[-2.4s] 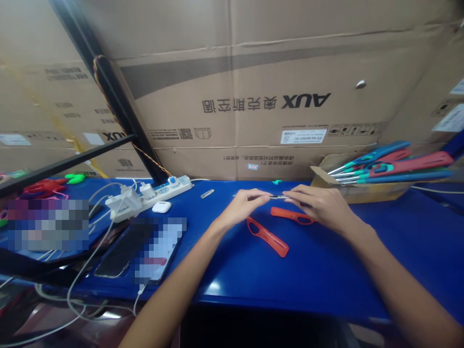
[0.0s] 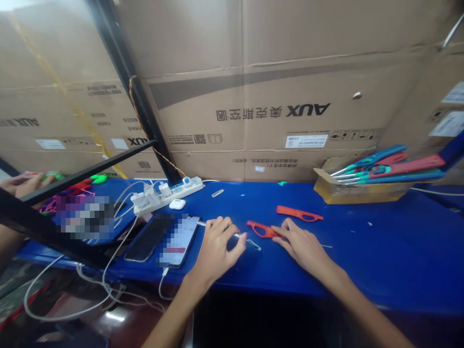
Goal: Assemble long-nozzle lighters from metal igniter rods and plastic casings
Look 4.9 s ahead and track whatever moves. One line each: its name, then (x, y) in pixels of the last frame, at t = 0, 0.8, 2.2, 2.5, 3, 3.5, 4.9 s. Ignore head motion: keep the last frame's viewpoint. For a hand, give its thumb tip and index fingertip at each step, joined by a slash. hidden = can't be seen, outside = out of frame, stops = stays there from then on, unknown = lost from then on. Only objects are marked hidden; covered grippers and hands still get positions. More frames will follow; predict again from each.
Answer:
metal igniter rod with green collar and wires: (240, 237) (247, 234) (252, 227) (254, 227) (252, 245) (252, 247) (254, 255)
red plastic casing half: (270, 232) (278, 244) (283, 237) (285, 239) (288, 246) stops
left hand: (243, 233)/(240, 240) (256, 235)/(262, 235) (260, 228)/(269, 224) (263, 229)/(270, 229) (264, 248)/(267, 245) (263, 245)/(267, 243) (266, 254)/(271, 253)
right hand: (276, 237)/(273, 230) (276, 241)/(269, 239) (286, 240)/(282, 240) (292, 238)/(286, 239) (297, 254)/(289, 249) (297, 254)/(292, 251) (297, 251)/(292, 249)

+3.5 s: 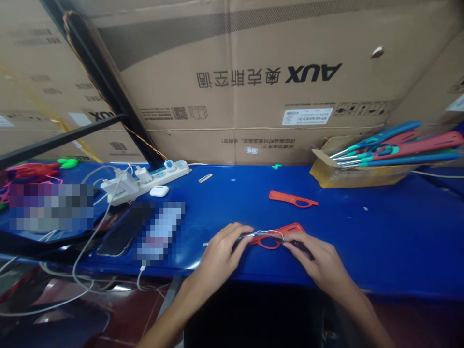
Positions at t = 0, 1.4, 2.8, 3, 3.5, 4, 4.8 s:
left hand: (251, 237)/(256, 234) (254, 245)/(260, 243) (258, 235)/(261, 237) (258, 236)/(261, 239) (266, 237)/(264, 239) (261, 230)/(263, 234) (264, 237)/(264, 240)
right hand: (288, 245)/(283, 241) (288, 240)/(283, 238) (278, 248)/(272, 236) (279, 248)/(271, 239) stops

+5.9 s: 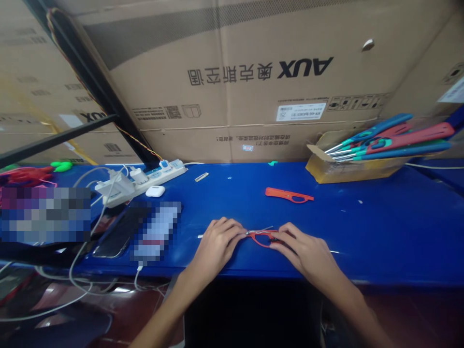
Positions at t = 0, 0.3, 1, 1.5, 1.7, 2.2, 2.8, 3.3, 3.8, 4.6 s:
left hand: (245, 235)/(249, 236) (245, 234)/(250, 229) (242, 236)/(254, 232) (241, 236)/(255, 234) (245, 238)/(255, 233) (245, 236)/(257, 233) (248, 241)/(254, 242) (249, 240)/(259, 238) (253, 239)/(259, 230) (251, 235)/(258, 235)

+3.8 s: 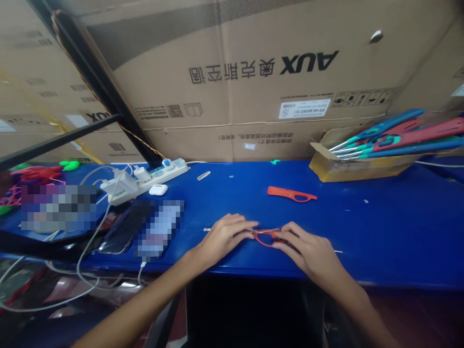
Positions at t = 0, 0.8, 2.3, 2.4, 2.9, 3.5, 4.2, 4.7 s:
red plastic casing half: (278, 238) (279, 237) (278, 231) (278, 230) (279, 231) (281, 232) (281, 232) (276, 227)
left hand: (254, 237)/(261, 229) (252, 234)/(260, 234) (250, 235)/(261, 229) (248, 235)/(263, 229) (251, 235)/(263, 230) (251, 236)/(266, 227) (253, 236)/(266, 227) (250, 222)/(251, 223)
right hand: (277, 243)/(274, 237) (276, 243)/(273, 237) (266, 241)/(264, 230) (266, 240)/(264, 231) (265, 243)/(268, 228) (267, 242)/(268, 227) (265, 241)/(269, 228) (269, 234)/(270, 212)

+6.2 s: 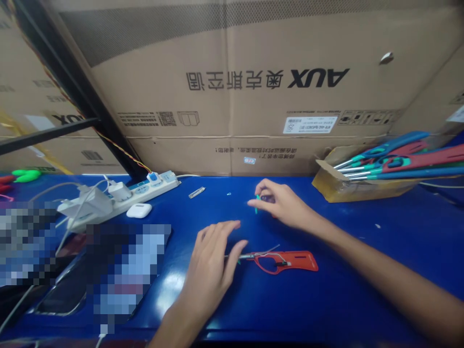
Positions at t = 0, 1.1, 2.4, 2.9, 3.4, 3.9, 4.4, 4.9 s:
small green plastic trigger: (257, 203) hidden (273, 265) (277, 268) (275, 263) (278, 262) (278, 262) (278, 266)
left hand: (243, 241)/(243, 225) outside (263, 258)/(261, 257) (272, 260)/(263, 256) (271, 259)/(263, 254) (273, 255)/(267, 254) (273, 257)/(269, 256) (271, 263)/(273, 259)
right hand: (248, 202)/(254, 199) outside (297, 273)/(289, 261) (296, 277)/(287, 266) (297, 279)/(286, 267) (299, 282)/(285, 267) (300, 281)/(285, 269) (290, 280)/(279, 262)

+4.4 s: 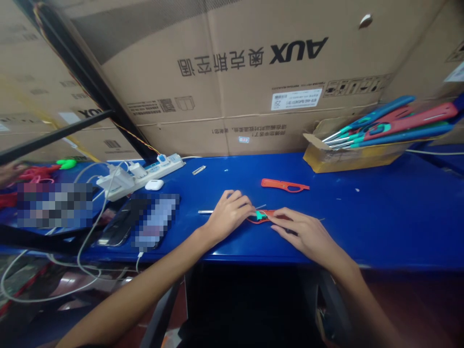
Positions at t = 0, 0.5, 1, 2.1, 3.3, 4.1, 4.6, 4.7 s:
small translucent oblong lighter part: (199, 169) (199, 169) (199, 169) (205, 161) (264, 179) (259, 177) (261, 179) (261, 180)
tiny white lighter fitting: (226, 170) (226, 170) (226, 170) (222, 166) (266, 178) (262, 176) (264, 179) (264, 180)
left hand: (256, 212)/(255, 213) (254, 216)/(258, 215) (214, 165)/(215, 161) (207, 164)/(207, 161) (266, 187)/(264, 180) (265, 184)/(264, 177) (266, 185)/(266, 182) (268, 186)/(266, 183)
right hand: (275, 227)/(266, 221) (268, 227)/(261, 217) (265, 228)/(258, 220) (221, 169)/(222, 165) (267, 180)/(268, 181) (269, 180)/(261, 177) (268, 182)/(268, 182) (268, 182)/(271, 182)

